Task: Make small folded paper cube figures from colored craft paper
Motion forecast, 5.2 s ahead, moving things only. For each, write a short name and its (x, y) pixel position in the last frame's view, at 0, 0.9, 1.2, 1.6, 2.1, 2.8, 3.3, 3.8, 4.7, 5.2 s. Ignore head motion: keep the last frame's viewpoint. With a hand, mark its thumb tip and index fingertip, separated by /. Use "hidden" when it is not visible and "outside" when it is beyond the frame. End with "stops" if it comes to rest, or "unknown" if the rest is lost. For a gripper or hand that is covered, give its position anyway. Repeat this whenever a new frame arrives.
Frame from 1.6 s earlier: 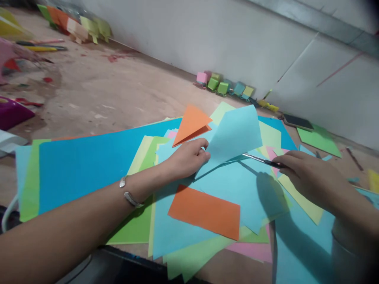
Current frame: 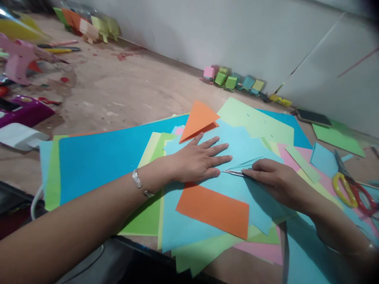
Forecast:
light blue folded paper: (234, 151) (233, 153) (234, 150) (238, 139) (242, 131) (268, 141) (245, 159) (237, 161) (244, 174) (236, 209)
slim metal craft knife: (249, 176) (236, 175) (303, 166) (290, 178) stops
left hand: (220, 171)/(231, 159) (220, 167)/(231, 155) (221, 176)/(226, 153) (206, 147)/(217, 144) (228, 145)/(230, 146) (230, 165)/(224, 152) (239, 161)/(220, 165) (231, 154)/(211, 161) (227, 161)/(224, 159) (235, 187)/(216, 191)
right hand: (255, 175)/(241, 173) (253, 174)/(234, 174) (304, 169)/(294, 165) (290, 166)/(283, 146) (255, 157)/(250, 144) (270, 156)/(264, 165) (270, 161)/(262, 168) (266, 163)/(265, 178) (269, 168)/(268, 166) (266, 186)/(258, 185)

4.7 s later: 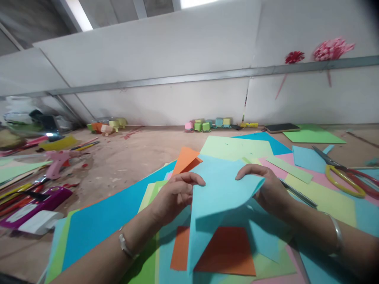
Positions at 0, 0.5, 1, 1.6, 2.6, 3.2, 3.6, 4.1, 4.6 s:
light blue folded paper: (220, 193) (223, 231) (233, 267) (198, 208) (217, 172) (203, 181) (207, 186) (200, 206) (205, 210)
slim metal craft knife: (294, 192) (294, 192) (294, 192) (294, 192) (294, 192) (294, 192) (294, 192) (279, 184) (266, 178)
left hand: (199, 185)/(201, 185) (215, 207)/(204, 219) (222, 236)/(218, 242) (199, 190)/(189, 195) (199, 171)/(207, 169) (207, 188)/(201, 190) (204, 183)/(204, 182) (202, 200)/(205, 180) (202, 194)/(191, 200)
right hand: (241, 181)/(239, 179) (243, 197)/(235, 199) (225, 230)/(246, 232) (238, 185)/(248, 196) (231, 180)/(237, 186) (226, 191)/(227, 188) (227, 196)/(232, 205) unknown

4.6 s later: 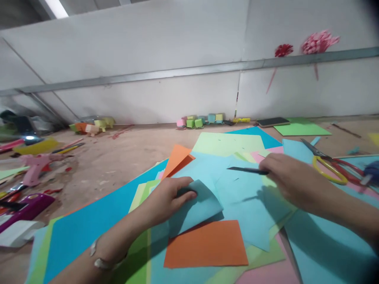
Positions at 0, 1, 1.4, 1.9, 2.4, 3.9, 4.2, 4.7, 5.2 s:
light blue folded paper: (197, 207) (198, 211) (201, 210) (202, 200) (204, 197) (233, 234) (226, 232) (222, 232) (215, 229)
slim metal craft knife: (258, 171) (248, 215) (247, 211) (245, 199) (250, 185) (254, 184) stops
left hand: (194, 191)/(183, 198) (196, 194)/(199, 189) (215, 220)/(224, 202) (216, 203)/(222, 188) (207, 191)/(198, 166) (213, 204)/(214, 183) (215, 197)/(210, 175) (220, 202)/(218, 197) (218, 208)/(214, 208)
right hand: (274, 171)/(265, 176) (256, 211)/(242, 217) (248, 203)/(238, 211) (244, 195)/(232, 200) (258, 183)/(244, 184) (251, 219)/(237, 229) (245, 225)/(232, 231) (218, 175)/(222, 187) (220, 166)/(218, 168)

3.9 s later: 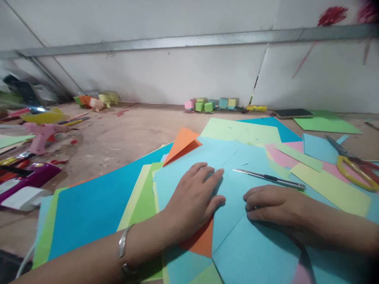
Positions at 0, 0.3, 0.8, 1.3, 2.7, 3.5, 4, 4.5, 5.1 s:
light blue folded paper: (242, 229) (236, 226) (236, 229) (226, 224) (236, 230) (233, 229) (242, 190) (243, 191) (240, 199)
left hand: (221, 195)/(223, 172) (225, 188)/(220, 164) (234, 196)/(230, 189) (231, 202)/(225, 201) (211, 166)/(210, 175) (197, 159)/(189, 181) (218, 184)/(206, 191) (210, 176)/(204, 173) (208, 174)/(203, 166)
right hand: (265, 216)/(247, 225) (258, 223)/(242, 226) (237, 165)/(239, 180) (237, 156)/(234, 158) (239, 212)/(255, 215) (237, 202)/(260, 210) (248, 163)/(250, 171) (254, 168)/(250, 168) (267, 175)/(246, 183)

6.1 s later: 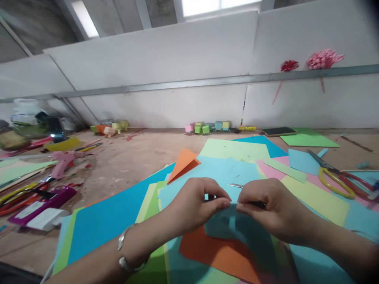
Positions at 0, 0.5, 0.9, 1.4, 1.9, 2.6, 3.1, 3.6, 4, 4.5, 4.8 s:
light blue folded paper: (240, 227) (237, 213) (234, 216) (228, 217) (220, 207) (221, 186) (209, 167) (209, 200) (206, 185) stops
slim metal craft knife: (256, 190) (256, 190) (256, 190) (256, 190) (256, 190) (256, 190) (256, 190) (259, 186) (252, 183) (248, 188) (245, 189)
left hand: (231, 201)/(232, 209) (218, 187)/(217, 195) (222, 193)/(220, 201) (213, 187)/(206, 194) (206, 183)/(192, 188) (210, 174)/(204, 163) (209, 174)/(205, 171) (206, 181)/(214, 170) (215, 199)/(214, 195) (215, 196)/(216, 188) (217, 192)/(219, 189)
right hand: (238, 204)/(257, 218) (240, 192)/(260, 206) (236, 196)/(245, 207) (240, 194)/(258, 208) (242, 167)/(242, 179) (236, 184)/(243, 194) (236, 186)/(243, 196) (268, 188)/(268, 190) (261, 185)/(259, 188) (256, 187)/(245, 191) (250, 187)/(235, 189)

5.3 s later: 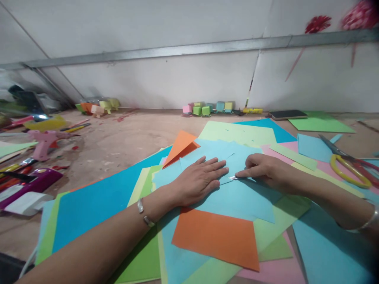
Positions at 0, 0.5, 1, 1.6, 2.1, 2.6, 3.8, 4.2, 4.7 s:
slim metal craft knife: (252, 176) (252, 177) (254, 181) (253, 182) (252, 183) (249, 198) (246, 184) (243, 186) (238, 191)
right hand: (247, 170)/(234, 177) (253, 176)/(241, 180) (256, 179)/(241, 182) (253, 180)/(237, 183) (254, 180)/(239, 184) (260, 192)/(241, 198) (245, 183)/(234, 187) (249, 186)/(234, 188) (244, 190)/(225, 190)

